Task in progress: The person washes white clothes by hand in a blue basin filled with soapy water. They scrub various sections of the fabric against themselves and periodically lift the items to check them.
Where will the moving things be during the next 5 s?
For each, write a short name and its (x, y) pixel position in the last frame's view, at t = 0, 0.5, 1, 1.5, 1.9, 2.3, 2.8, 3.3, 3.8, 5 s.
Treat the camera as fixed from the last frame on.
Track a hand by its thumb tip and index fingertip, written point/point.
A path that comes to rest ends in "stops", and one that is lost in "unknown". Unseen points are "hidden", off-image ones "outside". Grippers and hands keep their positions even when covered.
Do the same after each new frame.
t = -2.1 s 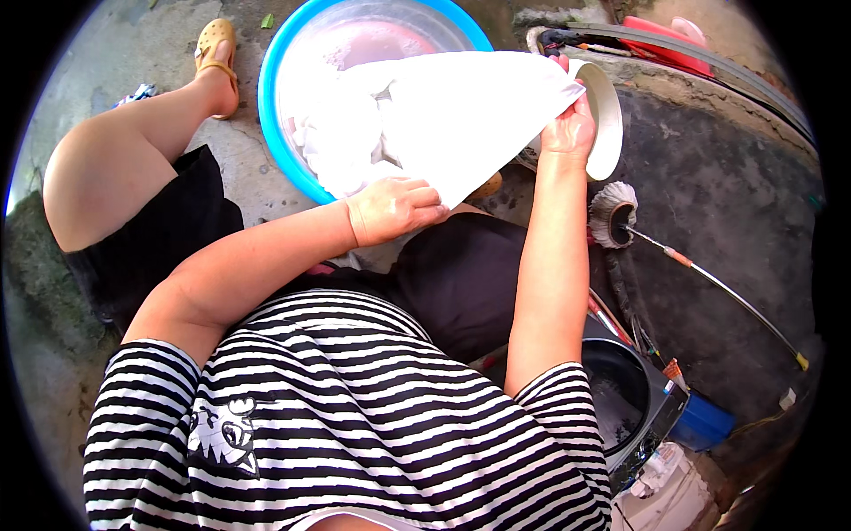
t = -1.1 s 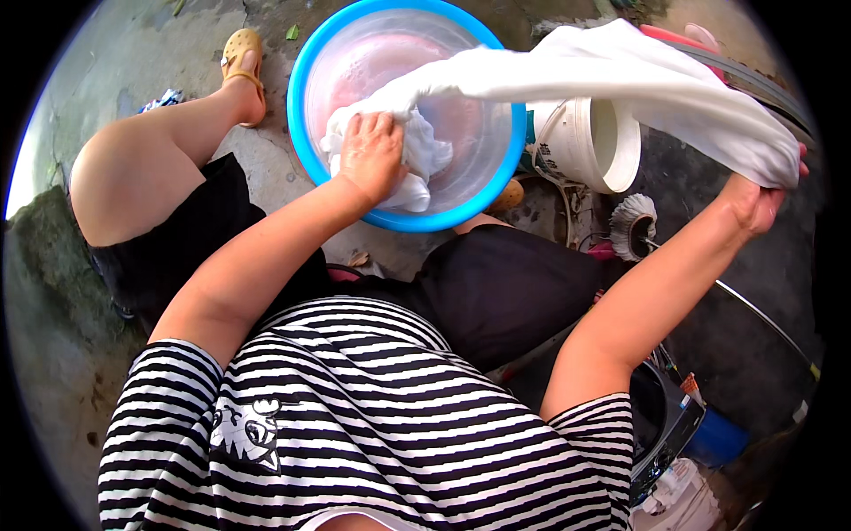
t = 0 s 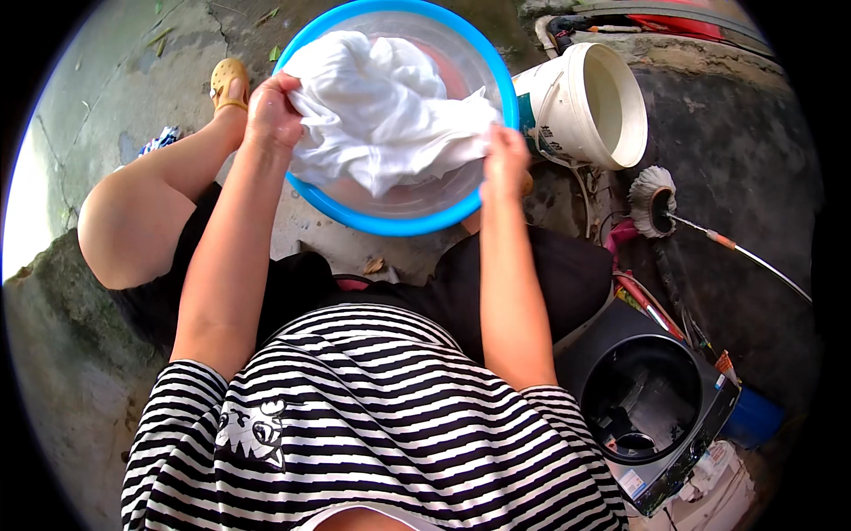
white garment: (382, 113) (448, 94) (381, 95) (375, 94) (473, 110) (419, 88) (418, 86) (490, 119) (445, 124) (453, 113)
left hand: (301, 83)/(311, 70) (287, 58)/(293, 52) (306, 71)/(311, 63) (301, 42)/(321, 27) (306, 43)/(314, 24) (313, 55)/(306, 43) (334, 81)/(324, 66) (390, 107)/(387, 71) (323, 17)/(339, 24) (375, 22)/(370, 30)
right hand: (491, 129)/(489, 131) (692, 134)/(676, 99) (484, 80)/(476, 73) (429, 124)/(410, 108) (618, 98)/(610, 89) (541, 74)/(548, 74) (466, 103)/(465, 100) (666, 127)/(654, 108) (625, 213)/(629, 173) (619, 98)/(583, 92)

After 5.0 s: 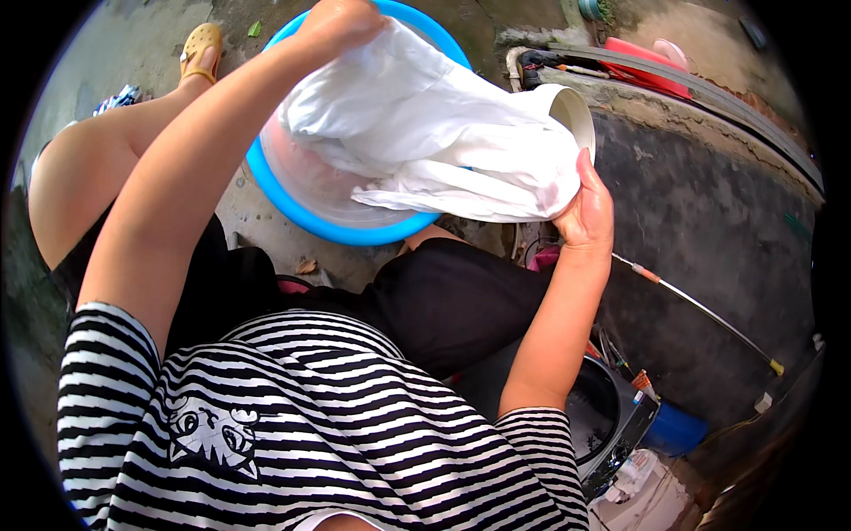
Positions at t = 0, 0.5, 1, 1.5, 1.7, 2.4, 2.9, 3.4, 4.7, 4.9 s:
white garment: (428, 133) (502, 163) (463, 124) (388, 116) (379, 106) (350, 135) (382, 90) (348, 127) (342, 129) (342, 133)
left hand: (380, 25)/(370, 32) (532, 47)/(517, 51) (396, 58)/(397, 25) (339, 117)/(349, 97) (366, 92)/(375, 52) (351, 86)/(337, 85) (357, 65)/(341, 45) (335, 130)/(340, 104) (343, 131)/(336, 109) (348, 108)/(332, 102)
right hand: (585, 149)/(552, 136) (637, 191)/(610, 165) (611, 159)/(599, 147) (461, 122)/(471, 109) (400, 100)/(434, 74) (351, 97)/(358, 94) (365, 129)/(395, 105) (352, 140)/(365, 115) (349, 143)/(353, 129) (357, 121)/(361, 126)

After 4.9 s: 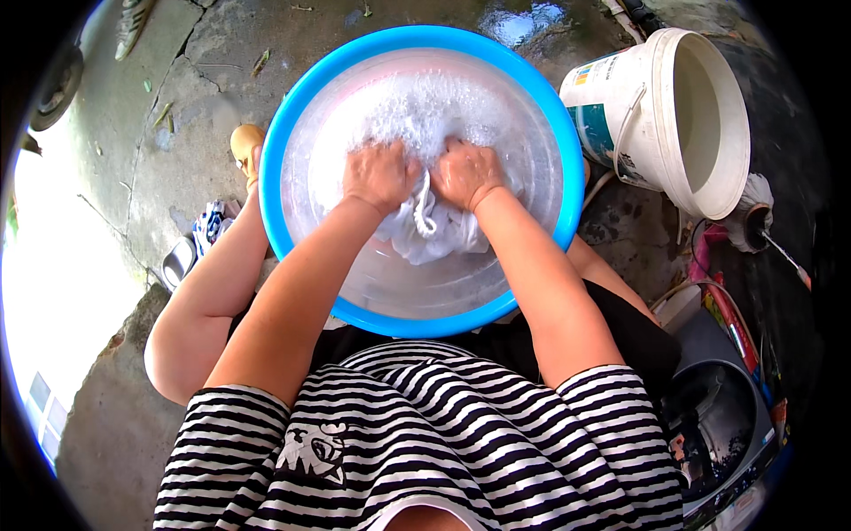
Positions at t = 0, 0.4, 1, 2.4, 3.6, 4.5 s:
white garment: (422, 189) (418, 168) (425, 163) (426, 155) (420, 181) (427, 162)
left hand: (413, 162)/(396, 157) (408, 123)/(390, 130) (427, 185)/(412, 141) (431, 176)/(417, 133) (420, 210)/(413, 166) (432, 205)/(418, 161)
right hand: (433, 169)/(444, 167) (436, 141)/(455, 145) (438, 171)/(444, 135) (438, 172)/(454, 135) (436, 211)/(432, 174) (433, 200)/(440, 152)

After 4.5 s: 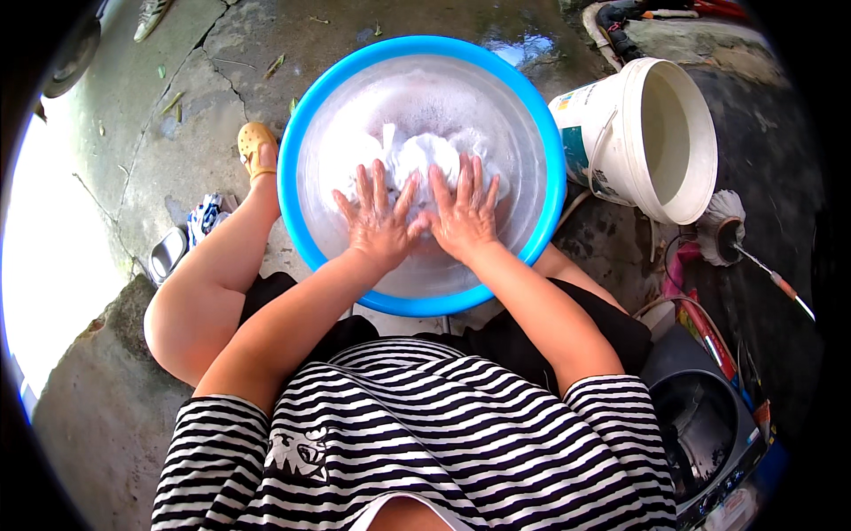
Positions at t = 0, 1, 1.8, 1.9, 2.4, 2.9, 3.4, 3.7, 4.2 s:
white garment: (420, 173) (417, 171) (425, 134) (419, 155) (426, 168) (423, 174) (414, 171) (422, 183) (427, 156)
left hand: (422, 211)/(413, 171) (409, 190)/(406, 143) (421, 155)/(416, 103) (417, 184)/(409, 135) (401, 151)/(381, 118) (409, 129)/(395, 129) (416, 195)/(412, 159) (410, 185)/(410, 152) (418, 105)/(402, 104)
right hand: (423, 207)/(433, 164) (443, 214)/(440, 178) (439, 179)/(442, 140) (436, 183)/(438, 149) (469, 158)/(489, 135) (427, 117)/(445, 113) (430, 188)/(440, 151) (426, 174)/(426, 149) (444, 114)/(458, 116)

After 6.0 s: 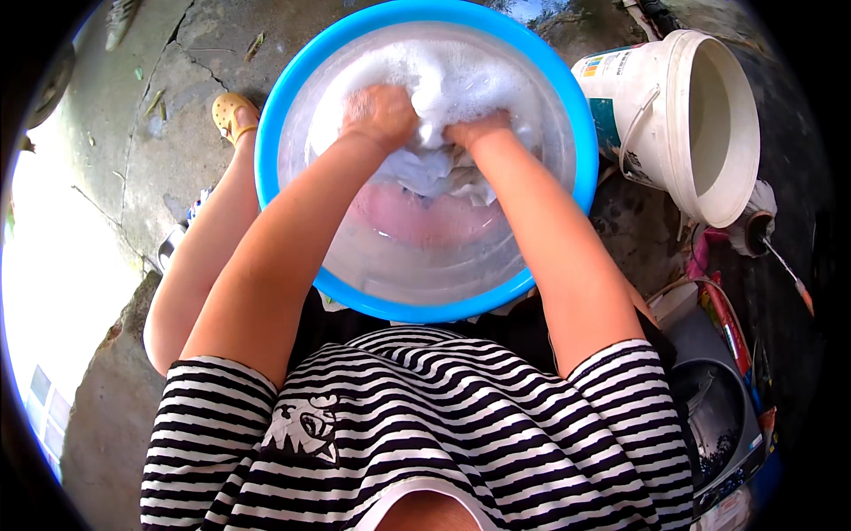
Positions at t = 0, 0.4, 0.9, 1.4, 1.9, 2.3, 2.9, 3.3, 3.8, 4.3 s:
white garment: (428, 143) (419, 149) (427, 148) (420, 179) (425, 156) (427, 143) (424, 138) (425, 158) (424, 138) (427, 138)
left hand: (408, 122)/(403, 105) (421, 192)/(417, 154) (406, 119)/(400, 112) (401, 178)/(385, 140) (402, 165)/(372, 116) (428, 164)/(407, 118) (425, 100)/(411, 100) (428, 182)/(418, 140) (415, 109)/(403, 104) (438, 201)/(428, 141)
right hand: (431, 104)/(439, 89) (433, 179)/(446, 167) (433, 105)/(441, 97) (452, 171)/(473, 148) (468, 136)/(489, 138) (460, 141)/(468, 111) (443, 86)/(458, 76) (437, 170)/(446, 137) (446, 93)/(459, 91) (427, 189)/(436, 140)

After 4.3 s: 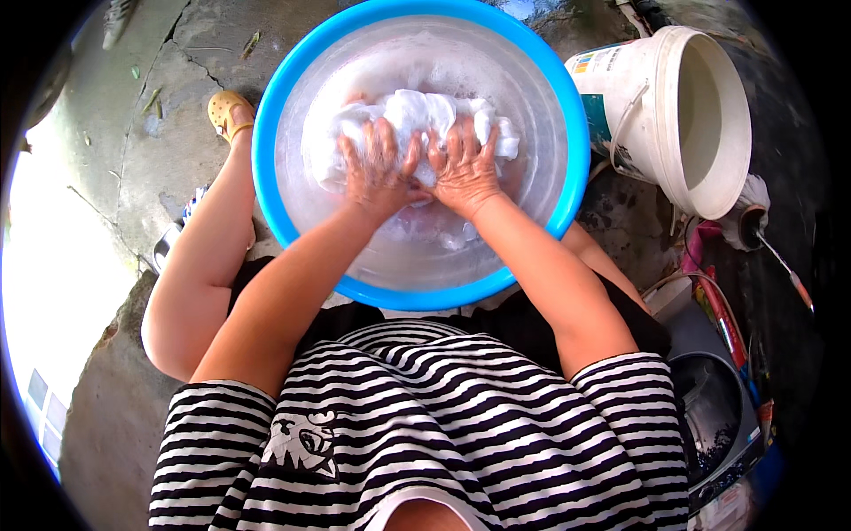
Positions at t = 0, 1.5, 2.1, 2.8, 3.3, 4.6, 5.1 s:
white garment: (419, 133) (434, 225) (438, 242) (387, 186) (405, 195) (423, 148) (409, 149)
left hand: (431, 196)/(420, 137) (332, 197)/(337, 192) (339, 170)/(332, 157) (306, 166)/(321, 150) (301, 175)/(286, 156) (413, 154)/(410, 111) (405, 108)/(394, 88)
right hand: (419, 184)/(428, 135) (619, 248)/(633, 253) (646, 311)/(660, 289) (432, 176)/(438, 156) (526, 109)/(533, 90) (431, 151)/(458, 121) (428, 99)/(436, 81)

